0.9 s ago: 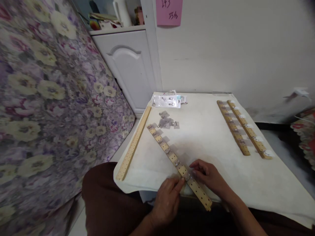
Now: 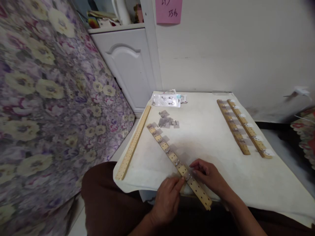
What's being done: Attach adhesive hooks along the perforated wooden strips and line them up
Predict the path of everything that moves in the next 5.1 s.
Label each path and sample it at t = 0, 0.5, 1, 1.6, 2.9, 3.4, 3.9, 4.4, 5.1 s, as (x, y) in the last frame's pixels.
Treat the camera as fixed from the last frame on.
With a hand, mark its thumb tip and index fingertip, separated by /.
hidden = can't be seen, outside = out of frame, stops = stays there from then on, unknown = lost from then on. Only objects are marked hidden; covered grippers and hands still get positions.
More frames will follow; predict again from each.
clear adhesive hook: (176, 124) (176, 124) (176, 124) (176, 124) (176, 124) (181, 128) (199, 137) (202, 162) (187, 192)
right hand: (194, 171)/(192, 169) (194, 171)/(191, 169) (195, 172)/(192, 170) (193, 171)/(192, 170) (174, 126)/(175, 122) (182, 126)/(183, 126) (199, 142)/(200, 143) (204, 166)/(203, 158) (191, 199)/(186, 180)

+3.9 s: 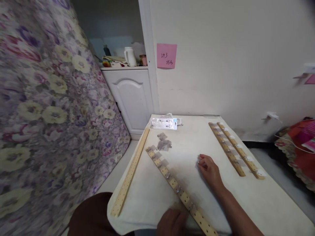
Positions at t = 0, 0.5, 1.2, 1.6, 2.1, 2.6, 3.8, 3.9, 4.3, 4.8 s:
clear adhesive hook: (199, 160) (208, 191) (198, 234) outside (219, 227) (215, 228) (212, 226) stops
left hand: (178, 222)/(186, 215) (187, 223)/(190, 213) (194, 223)/(197, 215) outside/(207, 235) outside outside/(207, 235) outside/(208, 228) stops
right hand: (200, 164)/(201, 166) (207, 190)/(205, 181) (200, 229)/(193, 207) (207, 229)/(202, 216) (221, 216)/(217, 208) (215, 219)/(210, 210) (214, 217)/(210, 210) (215, 216)/(210, 210) (215, 221)/(210, 210) (214, 223)/(209, 210)

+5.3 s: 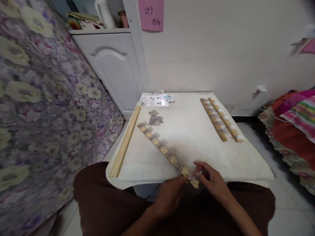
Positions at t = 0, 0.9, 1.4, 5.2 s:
perforated wooden strip with a row of hooks: (166, 152) (167, 152) (167, 152) (200, 120)
left hand: (181, 190)/(188, 179) (188, 175)/(192, 189) (186, 176)/(191, 191) (129, 161)/(131, 157)
right hand: (197, 173)/(195, 164) (195, 181)/(195, 192) (194, 181)/(195, 194) (200, 152)/(201, 150)

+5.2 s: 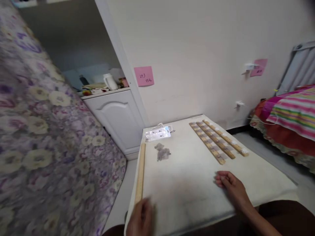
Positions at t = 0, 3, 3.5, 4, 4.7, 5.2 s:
plain perforated wooden strip: (141, 174) (163, 175) stops
clear adhesive hook: hidden hidden (157, 158) (147, 160) stops
left hand: (153, 208)/(152, 202) (145, 165)/(148, 163) (145, 166)/(145, 160) (142, 167)/(144, 164) (145, 165)/(146, 165) (145, 165)/(146, 165)

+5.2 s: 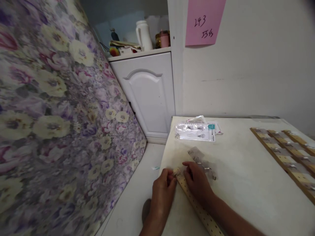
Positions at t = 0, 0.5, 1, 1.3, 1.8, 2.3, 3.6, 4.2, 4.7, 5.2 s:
clear adhesive hook: (179, 173) (180, 175) (180, 175) (180, 175) (180, 175) (181, 175) (204, 159) hidden hidden hidden
clear adhesive hook: hidden hidden hidden hidden hidden hidden hidden (200, 167) (178, 175) (180, 174)
left hand: (173, 179)/(175, 177) (180, 197)/(180, 180) (180, 197)/(181, 179) (180, 197)/(180, 180) (178, 195)/(180, 180) (178, 196)/(180, 181) (179, 191)/(180, 175) (177, 197)/(180, 178) (175, 182)/(177, 173) (177, 180)/(181, 175)
right hand: (187, 172)/(183, 165) (188, 171)/(184, 165) (188, 171)/(184, 165) (188, 171)/(184, 165) (187, 172)/(183, 166) (187, 174)/(183, 165) (210, 156)/(206, 154) (205, 170)/(201, 161) (188, 176)/(180, 169) (186, 174)/(180, 172)

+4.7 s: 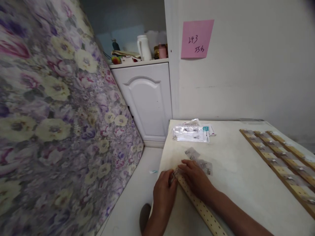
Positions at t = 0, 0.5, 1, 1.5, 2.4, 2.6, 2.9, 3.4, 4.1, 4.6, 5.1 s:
clear adhesive hook: hidden hidden hidden hidden hidden hidden hidden hidden (198, 165) (206, 156) (186, 178)
left hand: (174, 179)/(176, 171) (176, 177)/(179, 173) (176, 177)/(177, 171) (170, 188)/(175, 174) (171, 189)/(176, 177) (171, 189)/(176, 177) (170, 190)/(176, 177) (170, 190)/(174, 178) (174, 191)/(178, 197) (182, 195)/(186, 200) (185, 186)/(186, 178)
right hand: (185, 173)/(178, 167) (184, 171)/(178, 170) (185, 170)/(179, 169) (184, 170)/(179, 169) (183, 173)/(178, 171) (183, 173)/(179, 171) (183, 174)/(178, 170) (185, 173)/(180, 168) (204, 166)/(200, 161) (210, 155)/(208, 152) (189, 177)/(189, 176)

